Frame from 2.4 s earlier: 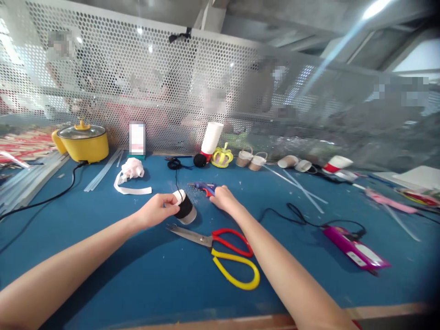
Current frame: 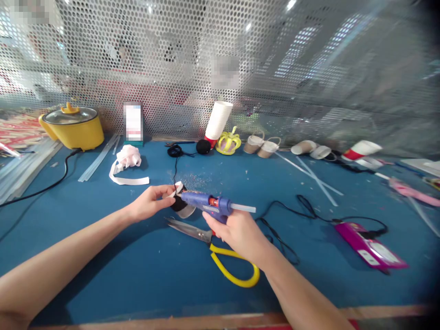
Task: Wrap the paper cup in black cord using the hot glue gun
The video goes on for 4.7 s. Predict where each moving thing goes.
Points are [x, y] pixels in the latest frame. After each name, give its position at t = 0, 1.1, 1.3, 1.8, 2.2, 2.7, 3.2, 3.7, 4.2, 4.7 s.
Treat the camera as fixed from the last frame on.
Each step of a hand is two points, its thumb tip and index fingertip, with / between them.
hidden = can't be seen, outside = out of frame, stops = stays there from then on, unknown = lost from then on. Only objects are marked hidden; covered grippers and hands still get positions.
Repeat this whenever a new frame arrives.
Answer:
blue hot glue gun: [211, 204] [217, 195] [217, 195] [216, 200] [216, 200] [217, 192] [218, 193] [218, 195] [214, 201] [218, 192]
right hand: [206, 211]/[208, 217] [209, 206]/[214, 216] [209, 206]/[214, 214] [209, 209]/[215, 220] [208, 210]/[215, 221] [210, 203]/[213, 211] [210, 204]/[215, 214] [210, 207]/[216, 216] [206, 213]/[211, 220] [211, 204]/[217, 213]

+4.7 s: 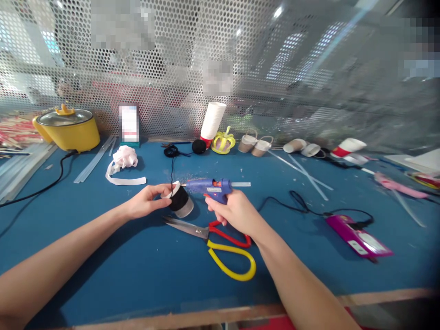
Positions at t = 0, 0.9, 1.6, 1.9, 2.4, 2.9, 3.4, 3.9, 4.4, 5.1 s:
paper cup wrapped in black cord: [180, 199] [180, 201] [179, 199] [182, 203] [185, 205] [186, 205] [184, 202] [181, 195] [177, 188] [180, 199]
blue hot glue gun: [214, 188] [204, 175] hidden hidden hidden [209, 179] stops
left hand: [173, 200]/[166, 205] [173, 207]/[171, 211] [174, 198]/[174, 200] [175, 201]/[173, 205] [175, 204]/[172, 209] [174, 204]/[170, 207] [173, 203]/[170, 206] [170, 196]/[170, 200] [172, 195]/[173, 194] [175, 203]/[174, 207]
right hand: [207, 200]/[213, 209] [202, 173]/[209, 179] [197, 163]/[196, 169] [200, 165]/[199, 173] [196, 170]/[194, 178] [189, 174]/[190, 183] [192, 172]/[193, 182] [191, 170]/[181, 187] [169, 198]/[175, 179] [184, 179]/[185, 181]

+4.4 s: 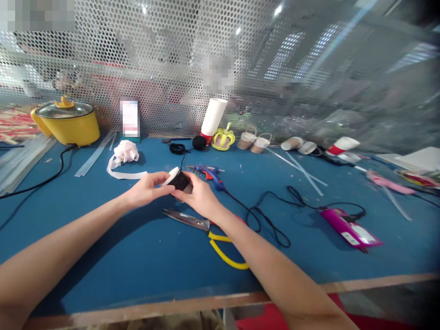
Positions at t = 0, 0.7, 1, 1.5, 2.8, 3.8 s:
paper cup wrapped in black cord: [179, 182] [182, 192] [181, 193] [182, 193] stops
left hand: [175, 187]/[176, 187] [178, 196]/[177, 200] [177, 193]/[174, 196] [178, 195]/[175, 200] [182, 201]/[185, 190] [179, 196]/[177, 198]
right hand: [172, 191]/[177, 173] [187, 173]/[188, 175] [192, 170]/[192, 174] [190, 171]/[191, 176] [183, 175]/[184, 186] [184, 172]/[180, 176]

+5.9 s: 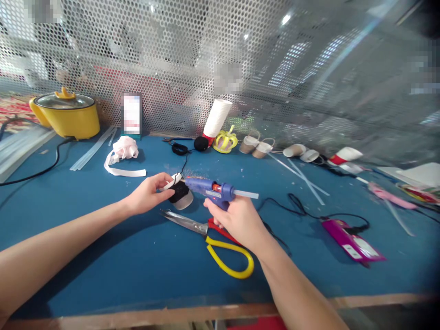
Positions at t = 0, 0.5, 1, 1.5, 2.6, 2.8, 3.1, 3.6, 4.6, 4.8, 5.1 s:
left hand: [175, 191]/[173, 189] [174, 191]/[174, 185] [175, 192]/[176, 182] stops

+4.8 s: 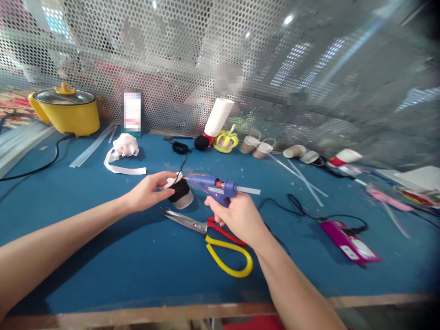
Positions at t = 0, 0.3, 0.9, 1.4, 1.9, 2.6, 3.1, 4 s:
blue hot glue gun: [216, 188] [215, 189] [211, 193] [217, 185] [217, 188] [221, 184] [218, 170] hidden
left hand: [174, 190]/[178, 178] [174, 192]/[178, 177] [174, 192]/[179, 177] [174, 192]/[179, 178] [174, 191]/[180, 177] [174, 191]/[180, 175] [174, 192]/[181, 172] [174, 191]/[179, 187]
right hand: [210, 199]/[208, 205] [209, 200]/[208, 207] [205, 203]/[204, 210] [210, 197]/[209, 205] [210, 199]/[209, 205] [211, 197]/[211, 204] [217, 172]/[218, 182] [190, 172]/[193, 178]

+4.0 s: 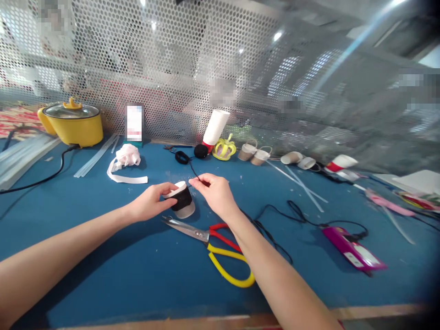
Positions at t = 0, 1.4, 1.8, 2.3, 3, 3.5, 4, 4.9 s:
left hand: [175, 199]/[180, 196] [178, 203]/[180, 204] [177, 202]/[180, 204] [178, 204]/[178, 204] [179, 201]/[182, 201] [179, 200]/[178, 206] stops
right hand: [190, 180]/[193, 186] [195, 181]/[198, 189] [200, 178]/[199, 184] [198, 180]/[196, 189] [188, 188]/[189, 191] [184, 190]/[185, 193] [187, 148]/[188, 151] [215, 192]/[217, 191]

